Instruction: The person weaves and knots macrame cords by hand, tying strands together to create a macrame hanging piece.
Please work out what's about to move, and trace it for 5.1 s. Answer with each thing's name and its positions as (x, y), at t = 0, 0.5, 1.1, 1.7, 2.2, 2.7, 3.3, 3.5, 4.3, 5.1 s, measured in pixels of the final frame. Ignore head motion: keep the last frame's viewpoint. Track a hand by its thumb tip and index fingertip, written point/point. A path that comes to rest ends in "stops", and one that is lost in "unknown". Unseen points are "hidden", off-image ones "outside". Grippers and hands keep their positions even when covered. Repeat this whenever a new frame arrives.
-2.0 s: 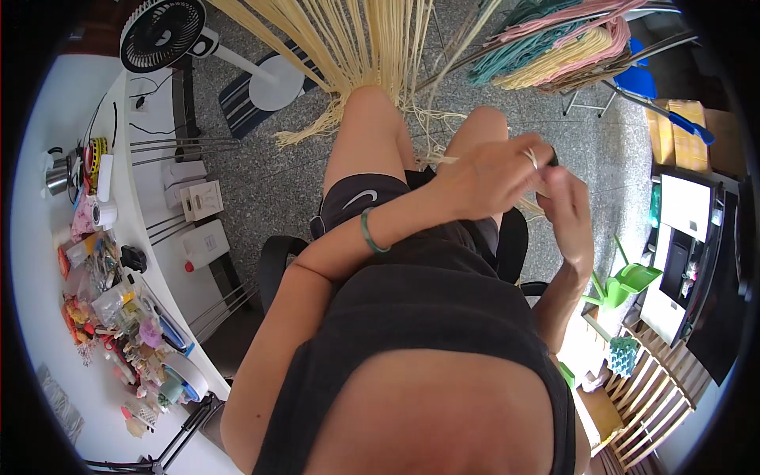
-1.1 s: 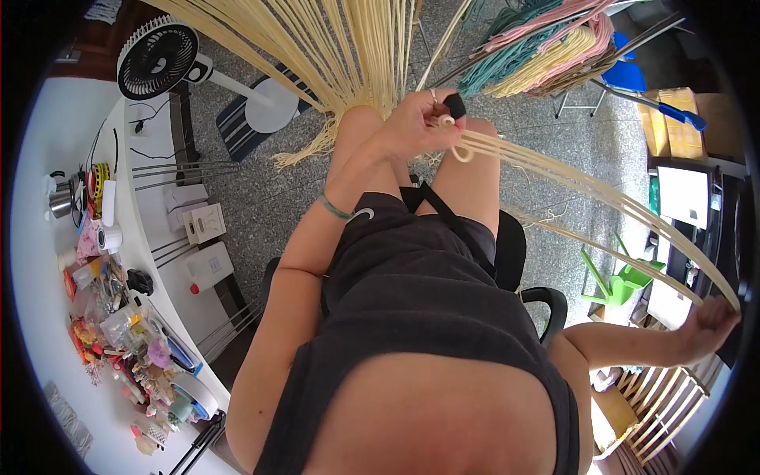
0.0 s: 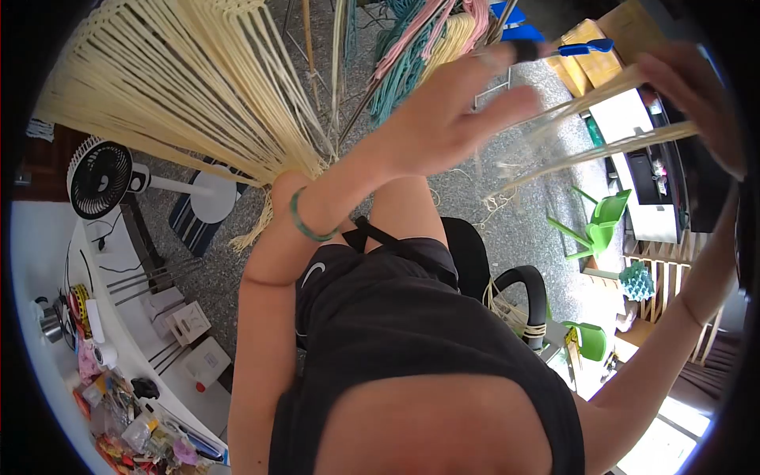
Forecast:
bundle of cream macrame cords: (600, 119) (413, 141) (374, 223) (369, 251) (361, 262) (287, 273) (285, 267) (281, 269) (278, 266) (278, 276)
left hand: (531, 102)/(540, 60) (291, 167)/(302, 172) (270, 254)/(265, 256) (296, 281)/(287, 281) (292, 283)/(289, 282) (257, 280)/(255, 274) (244, 278)/(244, 270) (235, 280)/(235, 272) (247, 279)/(248, 272) (259, 278)/(255, 270)
right hand: (669, 86)/(656, 81) (639, 123)/(629, 104) (547, 156)/(543, 162) (304, 275)/(312, 283) (300, 279)/(307, 290) (304, 276)/(307, 282) (306, 257)/(302, 276) (304, 260)/(301, 278) (273, 247)/(267, 253) (273, 266)/(283, 271)

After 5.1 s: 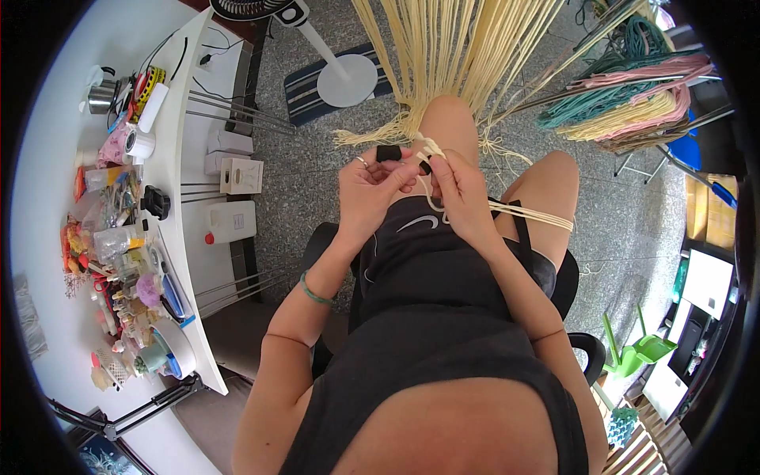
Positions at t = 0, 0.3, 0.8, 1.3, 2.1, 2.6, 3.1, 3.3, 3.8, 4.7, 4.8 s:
bundle of cream macrame cords: (430, 178) (428, 181) (435, 191) (438, 198) (436, 206) (443, 204) (434, 179) (433, 178) (441, 162) (447, 148) (451, 152)
left hand: (408, 164)/(407, 154) (419, 176)/(415, 169) (412, 168)/(412, 166) (416, 173)/(416, 168) (423, 185)/(417, 182) (419, 177)/(417, 177) (428, 188)/(426, 180) (425, 190)/(422, 183) (341, 133)/(342, 129) (344, 119)/(344, 115) (320, 113)/(320, 109)
right hand: (435, 163)/(436, 178) (428, 176)/(431, 179) (442, 165)/(427, 186) (451, 157)/(424, 169) (441, 165)/(415, 192) (447, 182)/(430, 196) (433, 196)/(434, 199) (428, 198)/(429, 199) (538, 201)/(537, 214) (528, 173)/(523, 186) (553, 193)/(553, 210)

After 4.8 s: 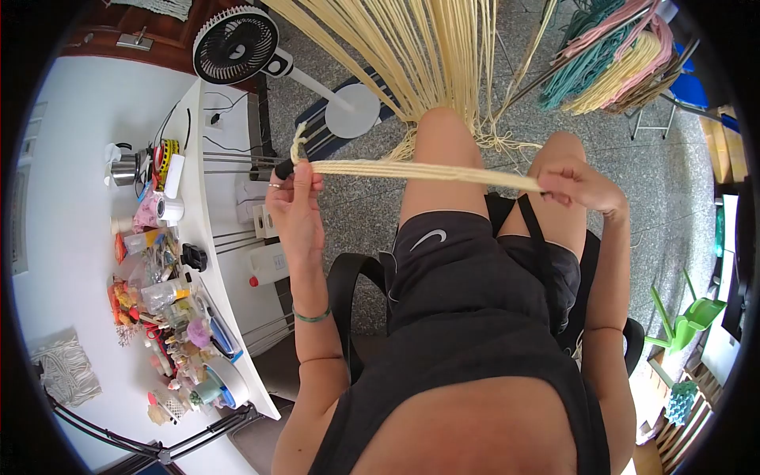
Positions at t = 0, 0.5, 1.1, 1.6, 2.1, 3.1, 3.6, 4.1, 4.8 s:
bundle of cream macrame cords: (422, 171) (451, 151) (566, 170) (576, 163) (622, 175) (567, 25) (660, 119) (480, 42) (460, 129)
left hand: (301, 166)/(301, 161) (248, 179)/(250, 176) (231, 216)/(236, 215) (264, 202)/(263, 203) (602, 136)/(602, 150) (303, 29)/(301, 37) (627, 95)/(615, 73) (465, 62)/(491, 79) (463, 155)/(466, 151)
right hand: (541, 181)/(546, 198) (641, 155)/(636, 155) unknown

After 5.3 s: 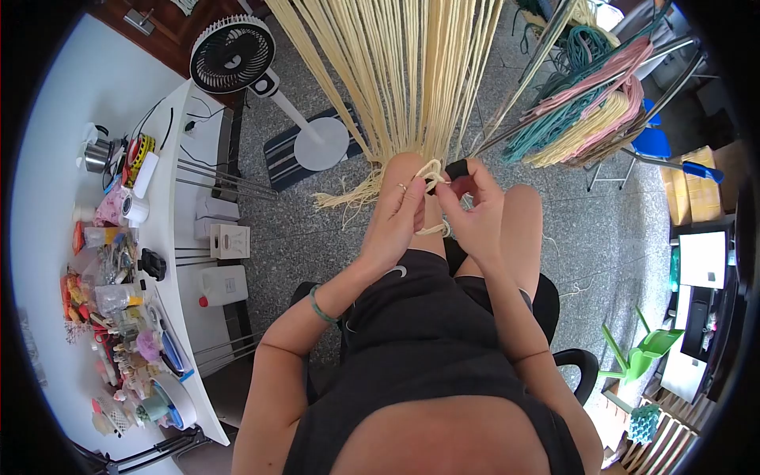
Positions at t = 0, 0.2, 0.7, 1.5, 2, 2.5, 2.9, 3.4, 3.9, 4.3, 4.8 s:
bundle of cream macrame cords: (431, 178) (430, 180) (439, 182) (440, 191) (434, 208) (441, 205) (443, 204) (451, 194) (445, 198) (429, 185) (427, 186)
left hand: (416, 180)/(427, 200) (418, 182)/(426, 201) (431, 190)/(432, 217) (424, 193)/(436, 195) (351, 154)/(367, 164) (416, 182)/(423, 188) (424, 189)/(432, 187) (433, 191)/(442, 190) (417, 182)/(429, 173) (428, 192)/(432, 189) (408, 177)/(411, 171)
right hand: (438, 187)/(445, 178) (432, 191)/(434, 175) (439, 192)/(427, 178) (444, 206)/(433, 201) (460, 187)/(448, 184) (448, 190)/(436, 180) (447, 195)/(436, 189) (455, 189)/(445, 178) (463, 180)/(449, 174) (433, 206)/(427, 215) (446, 194)/(437, 199)

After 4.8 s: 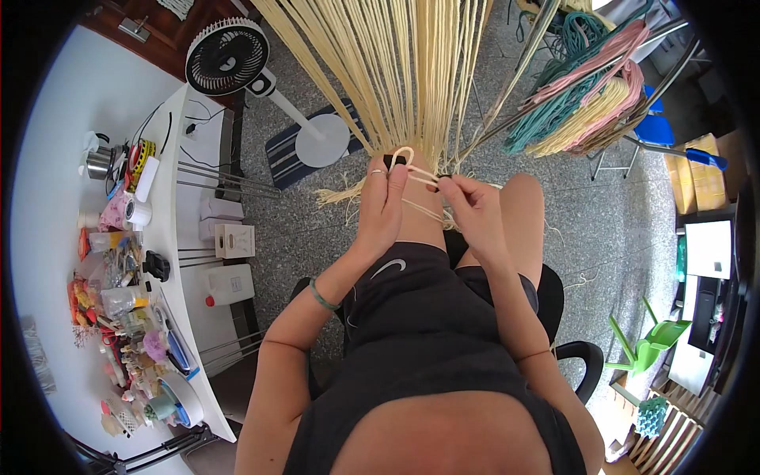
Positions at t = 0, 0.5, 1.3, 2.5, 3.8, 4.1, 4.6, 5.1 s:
bundle of cream macrame cords: (420, 178) (427, 183) (425, 188) (434, 191) (446, 191) (437, 195) stops
left hand: (400, 169)/(404, 163) (410, 181)/(401, 173) (414, 175)/(413, 184) (419, 192)/(421, 166) (429, 191)/(417, 172) (421, 185)/(409, 166) (428, 191)/(420, 173) (428, 198)/(421, 171)
right hand: (439, 185)/(431, 190) (446, 185)/(433, 192) (441, 193)/(433, 198) (445, 187)/(431, 197) (447, 192)/(442, 193) (452, 196)/(449, 205) (443, 197)/(442, 194) (440, 197)/(439, 198)

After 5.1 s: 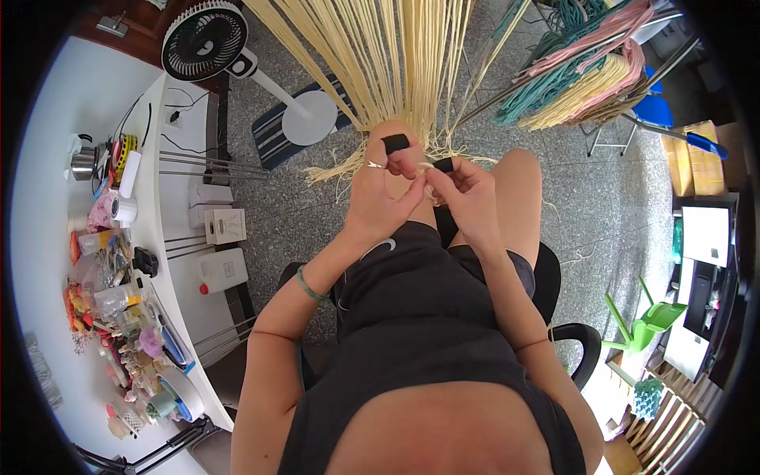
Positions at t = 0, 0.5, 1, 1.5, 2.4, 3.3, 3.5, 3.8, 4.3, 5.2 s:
bundle of cream macrame cords: (425, 173) (437, 176) (439, 175) (433, 175) (433, 183) (427, 175) (432, 165) (467, 148) (472, 132) (443, 166)
left hand: (416, 176)/(408, 147) (430, 186)/(416, 147) (436, 189)/(422, 149) (425, 176)/(409, 147) (428, 173)/(403, 137) (413, 163)/(389, 134) (393, 146)/(367, 125) (361, 124)/(332, 103) (304, 110)/(276, 97) (398, 138)/(372, 100)
right hand: (429, 175)/(429, 176) (446, 170)/(445, 168) (451, 169)/(457, 153) (441, 180)/(456, 173) (438, 181)/(440, 174) (434, 195)/(435, 180) (458, 196)/(458, 184) (638, 196)/(622, 222) (722, 248)/(711, 239) (608, 174)/(601, 165)

